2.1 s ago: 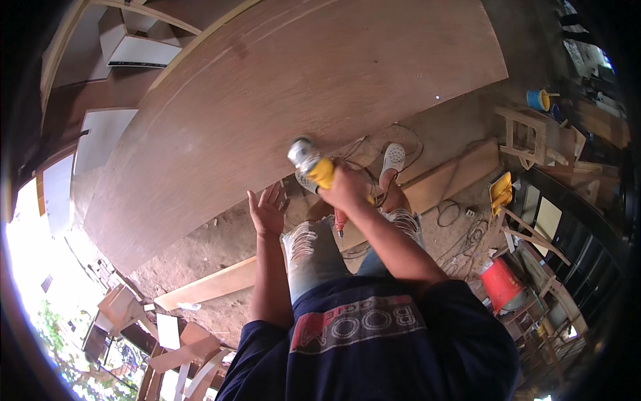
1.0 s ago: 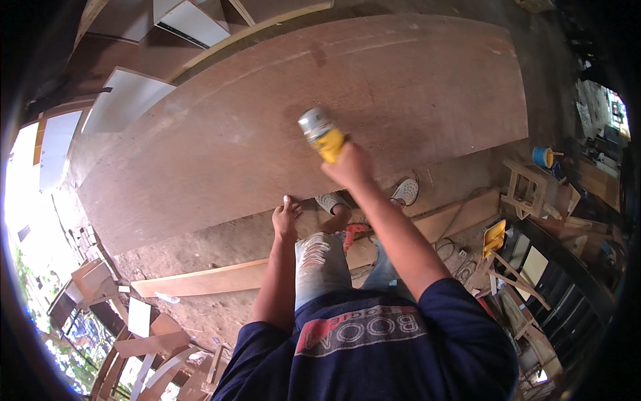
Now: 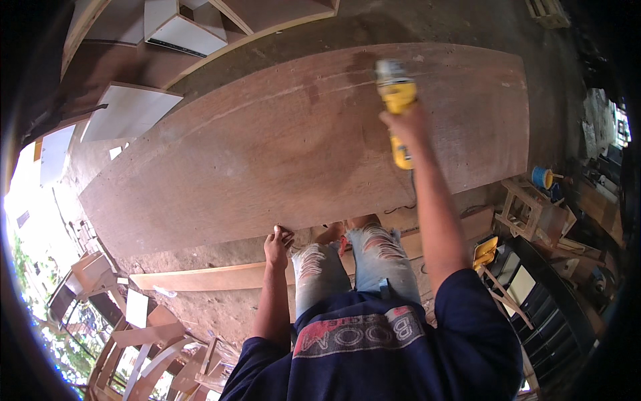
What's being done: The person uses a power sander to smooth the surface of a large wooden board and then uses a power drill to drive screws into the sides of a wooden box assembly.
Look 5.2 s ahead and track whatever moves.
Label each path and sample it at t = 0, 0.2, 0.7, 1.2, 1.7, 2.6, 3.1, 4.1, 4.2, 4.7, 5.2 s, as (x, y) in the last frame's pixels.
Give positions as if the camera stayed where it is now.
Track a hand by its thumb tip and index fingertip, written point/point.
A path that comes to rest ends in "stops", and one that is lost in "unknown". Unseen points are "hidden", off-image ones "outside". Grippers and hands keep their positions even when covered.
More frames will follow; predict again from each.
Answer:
yellow corded power sander (angle grinder): (401, 106) (301, 115) (385, 95) (491, 91) (397, 91) (150, 175) (267, 128) (344, 140) (359, 145) (228, 205) (363, 177)
left hand: (276, 225)/(283, 229) (276, 225)/(284, 230) (275, 225)/(282, 229) (271, 231)/(278, 235) (278, 230)/(285, 235) (204, 236)/(209, 240) (203, 239)/(208, 236) (197, 232)/(204, 233) stops
right hand: (385, 114)/(397, 104) (305, 135)/(314, 118) (373, 105)/(388, 90) (483, 76)/(485, 77) (380, 94)/(394, 87) (154, 184)/(157, 168) (250, 134)/(270, 126) (325, 144)/(344, 135) (341, 146)/(356, 143) (230, 218)/(239, 200) (345, 180)/(365, 174)

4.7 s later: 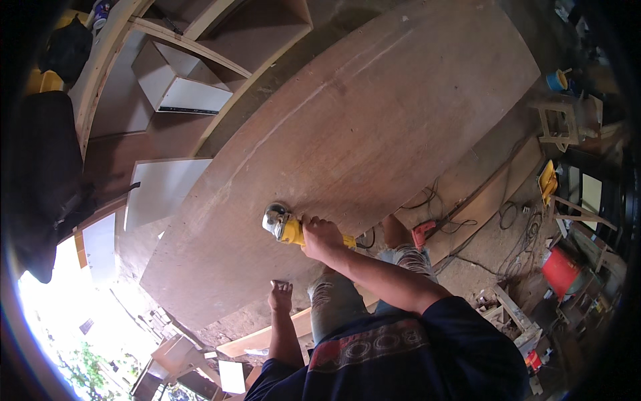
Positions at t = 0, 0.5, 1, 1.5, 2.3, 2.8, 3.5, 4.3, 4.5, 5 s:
yellow corded power sander (angle grinder): (299, 231) (413, 144) (303, 224) (423, 167) (344, 254) (444, 208) (367, 225) (313, 158) (279, 173) (201, 240)
left hand: (270, 280)/(277, 277) (271, 281)/(278, 277) (269, 281)/(277, 277) (270, 280)/(276, 277) (267, 281)/(273, 280) (267, 280)/(274, 280) (275, 279)/(288, 276) (255, 293)/(263, 295) stops
right hand: (306, 242)/(308, 221) (399, 153)/(413, 141) (311, 234)/(314, 215) (410, 173)/(427, 156) (349, 264)/(356, 246) (433, 214)/(445, 203) (358, 235)/(371, 220) (300, 169)/(313, 158) (269, 187)/(280, 172) (211, 245)/(207, 230)

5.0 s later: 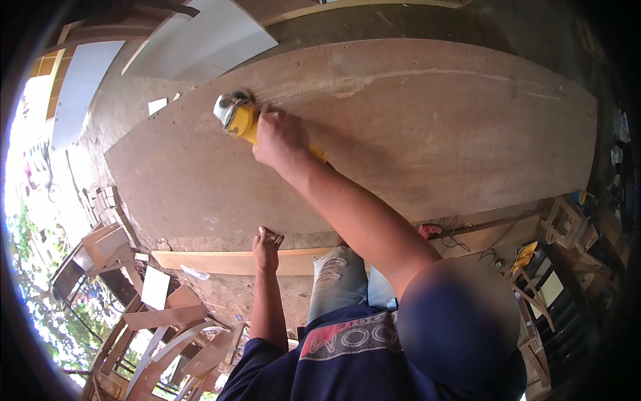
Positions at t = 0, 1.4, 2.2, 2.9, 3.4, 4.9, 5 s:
yellow corded power sander (angle grinder): (253, 125) (155, 146) (269, 105) (154, 170) (140, 200) (159, 232) (162, 233)
left hand: (259, 227)/(268, 228) (224, 240)/(229, 236) (200, 228)/(206, 228) (199, 233)/(206, 235) (161, 231)/(157, 229) (171, 252)/(169, 248) (173, 255)/(170, 252)
right hand: (265, 139)/(272, 117) (154, 160)/(162, 141) (255, 109)/(267, 106) (154, 181)/(159, 163) (143, 210)/(144, 196) (165, 240)/(161, 227) (167, 241)/(163, 226)

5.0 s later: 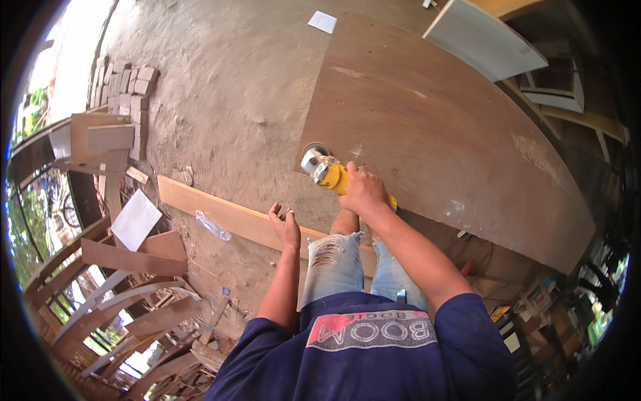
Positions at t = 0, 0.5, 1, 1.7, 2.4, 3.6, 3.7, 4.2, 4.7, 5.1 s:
yellow corded power sander (angle grinder): (338, 178) (342, 190) (399, 204) (439, 243) (449, 230) (471, 204) (429, 188) (466, 169) (514, 202) (447, 133)
left hand: (290, 209)/(278, 202) (287, 207)/(274, 199) (297, 168)/(293, 160) (285, 164)/(281, 160) (274, 157)/(272, 157) (273, 158)/(271, 160) (272, 158)/(271, 160) (271, 161)/(269, 162) (279, 163)/(278, 164) (279, 164)/(279, 165)
right hand: (346, 193)/(353, 171) (346, 205)/(355, 184) (390, 213)/(407, 204) (429, 245)/(440, 245) (439, 231)/(443, 233) (462, 204)/(470, 204) (422, 200)/(439, 193) (455, 175)/(464, 174) (508, 192)/(508, 197) (440, 148)/(454, 143)

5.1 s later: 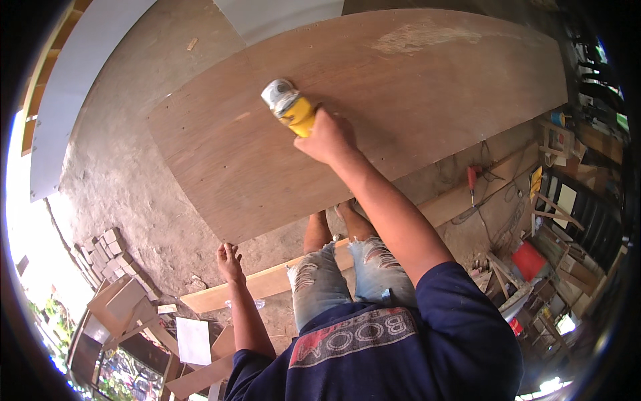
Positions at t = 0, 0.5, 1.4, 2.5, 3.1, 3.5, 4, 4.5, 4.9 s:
yellow corded power sander (angle grinder): (299, 117) (373, 81) (177, 126) (255, 228) (223, 115) (302, 220) (264, 78) (340, 209) (307, 82)
left hand: (225, 244)/(227, 243) (236, 241)/(236, 237) (238, 241)/(236, 237) (234, 289)/(233, 285) (236, 252)/(235, 250) (244, 239)/(220, 238) (259, 230)/(219, 232) stops
right hand: (304, 137)/(317, 117) (356, 85)/(365, 86) (176, 142)/(188, 119) (270, 235)/(260, 216) (223, 133)/(232, 105) (311, 228)/(306, 204) (262, 99)/(274, 76) (348, 218)/(343, 194) (310, 98)/(318, 78)

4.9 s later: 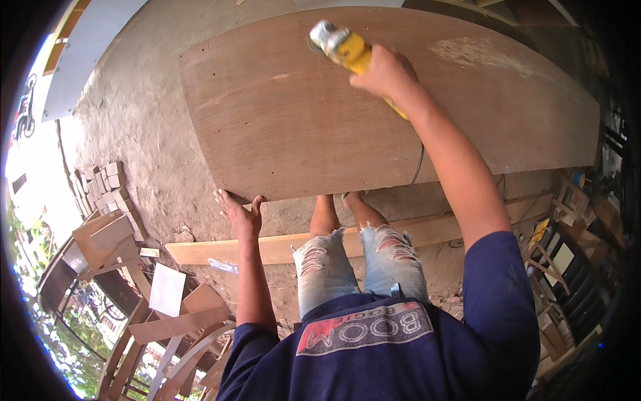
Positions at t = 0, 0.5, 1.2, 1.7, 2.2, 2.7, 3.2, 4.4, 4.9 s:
yellow corded power sander (angle grinder): (359, 61) (374, 161) (402, 39) (399, 200) (444, 55) (444, 181) (518, 79) (545, 158) (457, 186)
left hand: (261, 198)/(219, 189) (260, 198)/(219, 189) (255, 198)/(216, 189) (253, 202)/(215, 192) (248, 202)/(211, 190) (366, 155)/(333, 104) (351, 152)/(317, 101) (335, 151)/(304, 101) (332, 147)/(296, 97)
right hand: (357, 78)/(370, 61) (380, 177)/(385, 144) (395, 52)/(409, 40) (404, 212)/(409, 186) (435, 63)/(446, 59) (441, 189)/(452, 176) (512, 83)/(514, 82) (542, 152)/(540, 153) (454, 195)/(463, 189)

